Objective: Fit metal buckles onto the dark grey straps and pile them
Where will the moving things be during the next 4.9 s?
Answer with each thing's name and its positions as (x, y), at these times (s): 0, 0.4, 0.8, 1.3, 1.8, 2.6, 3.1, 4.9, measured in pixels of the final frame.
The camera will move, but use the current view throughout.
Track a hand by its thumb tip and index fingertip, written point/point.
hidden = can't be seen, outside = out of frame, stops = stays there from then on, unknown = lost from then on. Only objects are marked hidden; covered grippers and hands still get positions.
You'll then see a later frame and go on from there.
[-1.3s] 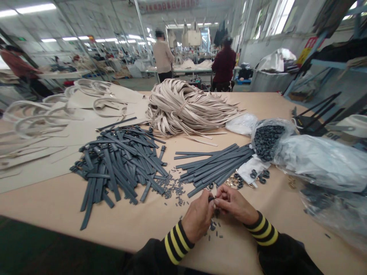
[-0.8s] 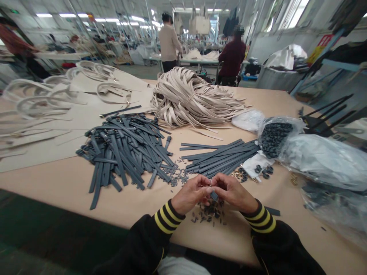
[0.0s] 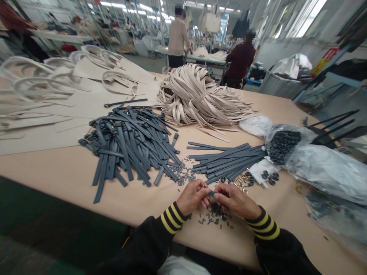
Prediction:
dark grey strap: (213, 195) (223, 213) (225, 195) (233, 187) (235, 187) (224, 199) (216, 200) hidden
gold metal buckle: (205, 186) (199, 189) (198, 188) (199, 188) (200, 190) (202, 192) (203, 194) hidden
left hand: (213, 188)/(207, 191) (207, 194)/(204, 198) (205, 187)/(201, 192) (207, 187)/(203, 192) (207, 188)/(207, 198) (211, 194)/(208, 197) (212, 196)/(211, 198) unknown
right hand: (214, 195)/(216, 201) (218, 205)/(215, 207) (229, 188)/(231, 190) (213, 192)/(216, 196) (208, 193)/(211, 194) (222, 202)/(229, 209) (219, 201)/(225, 213) (228, 182)/(226, 184)

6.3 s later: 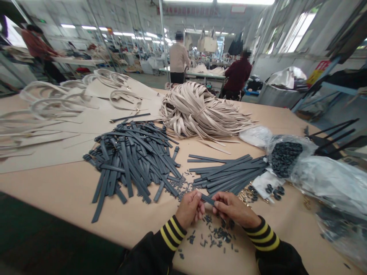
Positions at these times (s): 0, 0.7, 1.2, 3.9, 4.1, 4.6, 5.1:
dark grey strap: (211, 202) (212, 200) (216, 213) hidden (228, 204) (229, 204) (264, 182)
left hand: (203, 192)/(203, 203) (209, 201)/(211, 202) (209, 211)/(215, 214) (229, 215)/(226, 208) (223, 201)/(223, 196) (222, 193)/(219, 201) (237, 204)/(237, 207)
right hand: (214, 204)/(214, 206) (213, 202)/(211, 205) (215, 212)/(214, 214) unknown

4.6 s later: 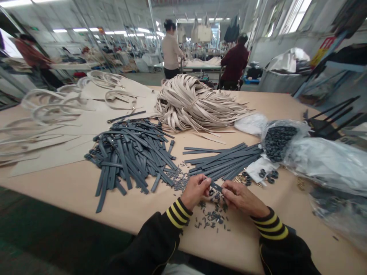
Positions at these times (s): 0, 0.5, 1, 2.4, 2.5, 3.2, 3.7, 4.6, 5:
dark grey strap: (219, 189) (255, 167) (253, 175) (224, 187) (223, 186) (215, 193) (212, 192) (207, 196) (205, 194)
gold metal buckle: hidden hidden (242, 177) (216, 184) (215, 183) (206, 187) (200, 186) (209, 198) (208, 195)
left hand: (213, 179)/(210, 187) (228, 189)/(229, 192) (239, 188)/(243, 189) (216, 187)/(215, 192) (215, 186)/(214, 191) (206, 184)/(203, 190) (202, 183)/(202, 184) (209, 193)/(206, 192) (208, 191)/(204, 194)
right hand: (222, 191)/(225, 198) (258, 169)/(256, 175) (252, 170)/(252, 177) (217, 188)/(219, 193) (216, 189)/(217, 193) (211, 195)/(209, 202) (214, 185)/(214, 195) (213, 201)/(212, 205) (210, 197)/(210, 197)

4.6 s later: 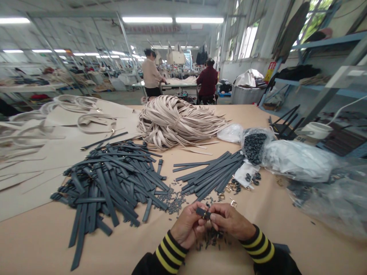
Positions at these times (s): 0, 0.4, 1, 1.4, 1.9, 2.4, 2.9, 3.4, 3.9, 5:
dark grey strap: (204, 214) (202, 212) (201, 215) (200, 216) (204, 219) (250, 243) (251, 242) (256, 244) (203, 216) (259, 242)
gold metal buckle: (206, 215) (205, 212) (201, 215) (203, 215) (204, 218) (202, 218) (203, 217) (201, 213) (202, 215) (206, 226)
left hand: (205, 209)/(202, 209) (205, 208)/(201, 212) (200, 212)/(202, 218) (204, 217)/(202, 218) (202, 215)/(200, 217) (201, 216)/(199, 219) (202, 214)/(203, 219) (203, 212)/(203, 219) (200, 208)/(200, 215) (206, 230)/(206, 232)
right hand: (211, 217)/(210, 221) (207, 213)/(208, 214) (207, 218)/(206, 219) (205, 219)/(207, 223) (208, 221)/(205, 225) (205, 220)/(207, 224) (207, 220)/(207, 223) (206, 219)/(204, 220) (209, 219)/(209, 222) (208, 232)/(212, 230)

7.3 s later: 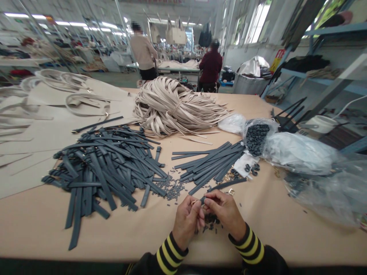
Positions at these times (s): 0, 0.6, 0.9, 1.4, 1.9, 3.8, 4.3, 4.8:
dark grey strap: (225, 185) (225, 185) (224, 188) (221, 206) (209, 211) hidden hidden hidden
dark grey strap: (212, 175) (212, 175) (212, 175) (212, 175) (212, 175) (212, 175) (211, 175) (206, 195)
left hand: (201, 201)/(199, 208) (200, 201)/(201, 207) (202, 204)/(204, 206) (202, 203)/(200, 209) (206, 206)/(203, 212) (126, 158)/(129, 158) (193, 192)/(194, 191) (193, 188)/(193, 197)
right hand: (204, 200)/(204, 201) (205, 204)/(205, 204) (203, 206)/(202, 207) (221, 206)/(221, 207) (212, 212)/(214, 217) (228, 177)/(225, 178) (226, 174)/(222, 175) (210, 195)/(206, 198)

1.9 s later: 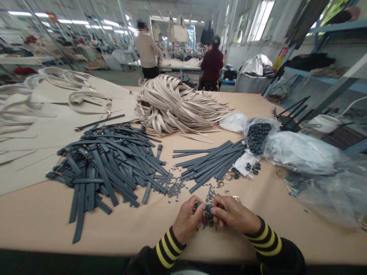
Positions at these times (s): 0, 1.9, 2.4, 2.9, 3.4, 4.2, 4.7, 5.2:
dark grey strap: (213, 173) (213, 173) (211, 174) (206, 193) (204, 195) (201, 195) (246, 209) (247, 168)
left hand: (207, 203)/(203, 209) (127, 155)/(130, 156) (193, 190)/(195, 189) (193, 186)/(194, 194) (193, 185)/(195, 196) (197, 185)/(197, 189) (202, 192)/(203, 196) (215, 178)/(218, 177)
right hand: (212, 209)/(214, 214) (229, 175)/(226, 176) (226, 172)/(223, 173) (210, 193)/(207, 195) (210, 197)/(205, 200) (203, 196)/(202, 199) (203, 194)/(202, 195) (247, 171)/(244, 173)

